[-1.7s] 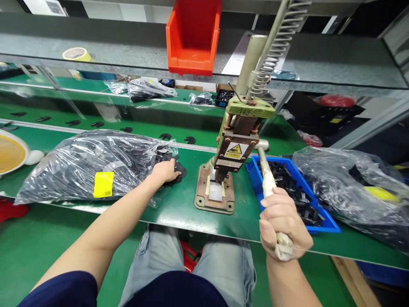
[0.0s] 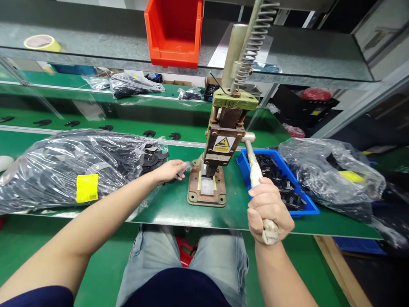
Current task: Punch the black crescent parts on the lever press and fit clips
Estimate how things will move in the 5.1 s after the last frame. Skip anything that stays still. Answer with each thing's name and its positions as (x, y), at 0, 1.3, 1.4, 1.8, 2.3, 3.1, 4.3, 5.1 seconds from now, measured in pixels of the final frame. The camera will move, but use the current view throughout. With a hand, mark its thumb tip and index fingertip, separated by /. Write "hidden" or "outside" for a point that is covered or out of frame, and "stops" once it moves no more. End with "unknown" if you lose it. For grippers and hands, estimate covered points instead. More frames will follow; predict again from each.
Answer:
black crescent part: (183, 169) (206, 177) stops
black crescent part: (178, 172) (178, 172) (178, 172) (180, 167) (183, 160) (187, 157) (195, 171) (198, 171)
left hand: (189, 163)/(185, 170) (181, 162)/(182, 161) (175, 164)/(174, 161) (183, 175)/(182, 169) (188, 164)/(178, 160) (189, 160)/(184, 156) (202, 171)/(195, 173) (205, 174)/(197, 173)

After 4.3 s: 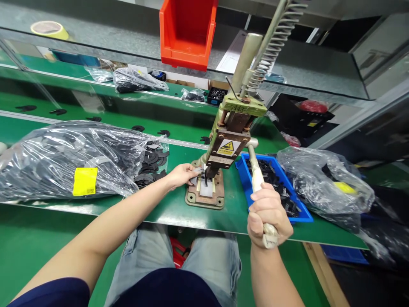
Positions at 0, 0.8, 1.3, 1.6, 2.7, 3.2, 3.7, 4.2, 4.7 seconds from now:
press lever with taped handle: (258, 182) (259, 183) (258, 181) (258, 181) (256, 181) (324, 147) stops
black crescent part: (206, 179) (206, 179) (206, 179) (206, 179) (206, 179) (198, 179) (203, 203) (211, 208) (204, 206)
black crescent part: (196, 172) (199, 173) (199, 175) (198, 175) (198, 175) (189, 178) (191, 200) (200, 203) (201, 210)
small black clip: hidden hidden hidden hidden hidden hidden (206, 202) (217, 209) (208, 207)
left hand: (203, 173)/(196, 174) (206, 175)/(197, 174) (206, 176)/(199, 175) (204, 173)/(195, 173) (205, 175)/(195, 174) (198, 176)/(188, 178) (202, 199)/(190, 200) (211, 202)/(201, 203) (204, 200)/(195, 201)
right hand: (251, 209)/(253, 220) (251, 210)/(253, 220) (252, 210)/(254, 220) (252, 211)/(253, 220) (251, 209)/(253, 220) (264, 171)/(282, 157) (199, 202)/(198, 202) (207, 205)/(206, 205) (206, 212)/(205, 208)

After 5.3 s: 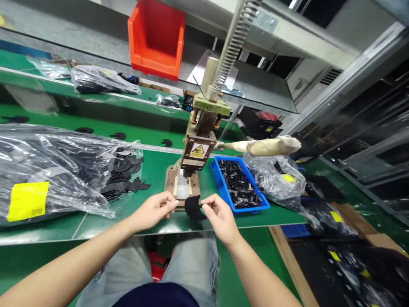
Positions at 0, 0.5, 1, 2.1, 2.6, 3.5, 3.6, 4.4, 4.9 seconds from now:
press lever with taped handle: (261, 148) (261, 148) (261, 148) (261, 148) (261, 148) (261, 148) (263, 147) (224, 179) (224, 179)
small black clip: hidden hidden hidden hidden (201, 206) (176, 182) (178, 180) hidden hidden
left hand: (178, 202)/(172, 209) (169, 210)/(162, 216) (169, 213)/(158, 222) (172, 232)/(171, 235) (176, 226)/(173, 225) (172, 187)/(175, 186) (173, 181)/(176, 180) (151, 178)/(155, 173) (150, 181)/(146, 179)
right hand: (203, 204)/(202, 205) (229, 140)/(233, 138) (234, 169)/(237, 166) (228, 185)/(233, 183) (207, 208)/(205, 203) (228, 182)/(235, 163) (252, 164)/(258, 138) (216, 200)/(221, 207) (217, 199)/(220, 206)

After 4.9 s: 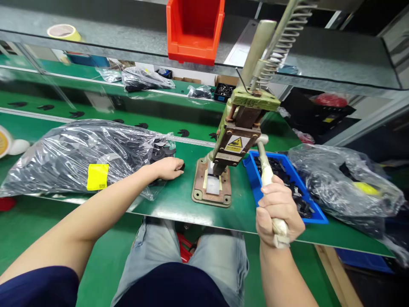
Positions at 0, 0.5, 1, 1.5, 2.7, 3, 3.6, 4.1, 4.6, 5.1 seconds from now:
black crescent part: (181, 167) (194, 167) (202, 172) (209, 172) (212, 177) stops
black crescent part: hidden hidden hidden hidden hidden (166, 174) (184, 169) (203, 168) (206, 170) (206, 170)
left hand: (182, 174)/(178, 171) (202, 173)/(190, 172) (207, 172)/(199, 171) (216, 174)/(207, 172) (179, 162)/(180, 160) (162, 175)/(166, 168) (183, 169)/(183, 169) (208, 172)/(202, 170) (211, 173)/(202, 173) (211, 173)/(202, 172)

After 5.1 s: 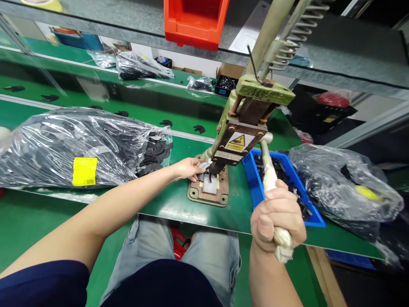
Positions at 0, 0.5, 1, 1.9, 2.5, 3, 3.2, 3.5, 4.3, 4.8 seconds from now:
press lever with taped handle: (272, 183) (325, 201) (385, 149) stops
black crescent part: (210, 175) (210, 175) (208, 192) (209, 201) (213, 202) (215, 204) (218, 200) (218, 205) (223, 210) hidden
black crescent part: (204, 168) (202, 172) (195, 191) (206, 207) (209, 208) (212, 212) (215, 208) (215, 213) (222, 212) hidden
small black clip: hidden hidden (210, 194) (214, 207) (217, 209) (220, 211) (223, 208) (224, 212) (234, 209) hidden
left hand: (209, 172)/(199, 170) (210, 172)/(199, 171) (202, 190)/(191, 190) (211, 199)/(199, 203) (218, 203)/(201, 206) (220, 206)/(203, 210) (222, 204)/(205, 208) (221, 209)/(214, 203) (208, 200)/(205, 202) (192, 196)/(189, 200)
right hand: (263, 212)/(265, 222) (304, 202)/(331, 186) (205, 200)/(209, 190) (213, 210)/(210, 205) (217, 214)/(216, 208) (217, 215)/(217, 209) (220, 213)/(219, 207) (223, 216)/(222, 209) (238, 209)/(235, 206) (283, 134)/(283, 135)

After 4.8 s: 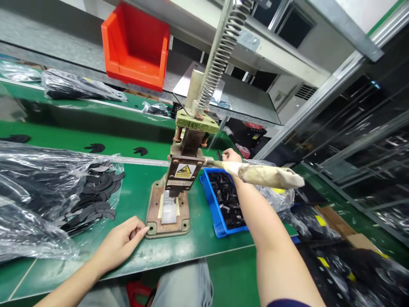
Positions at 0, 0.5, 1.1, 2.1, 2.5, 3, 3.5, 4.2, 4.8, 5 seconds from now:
press lever with taped handle: (257, 173) (257, 173) (257, 173) (257, 173) (257, 173) (257, 173) (249, 184) (213, 203) stops
small black clip: hidden hidden hidden (167, 248) (167, 247) (162, 227) (168, 198) hidden hidden hidden
left hand: (147, 229)/(143, 236) (147, 229)/(141, 239) (146, 232)/(138, 241) (164, 259)/(168, 250) (163, 257)/(168, 247) (161, 235)/(162, 224) (164, 200)/(167, 201) (131, 181)/(133, 175) (119, 184)/(121, 175) (123, 187)/(126, 177)
right hand: (222, 153)/(222, 153) (221, 184)/(223, 180) (222, 199)/(225, 195) (181, 237)/(173, 241) (180, 237)/(173, 241) (190, 227)/(185, 219) (271, 187)/(256, 173) (206, 240)/(211, 244) (207, 235)/(209, 239) (207, 236)/(210, 240)

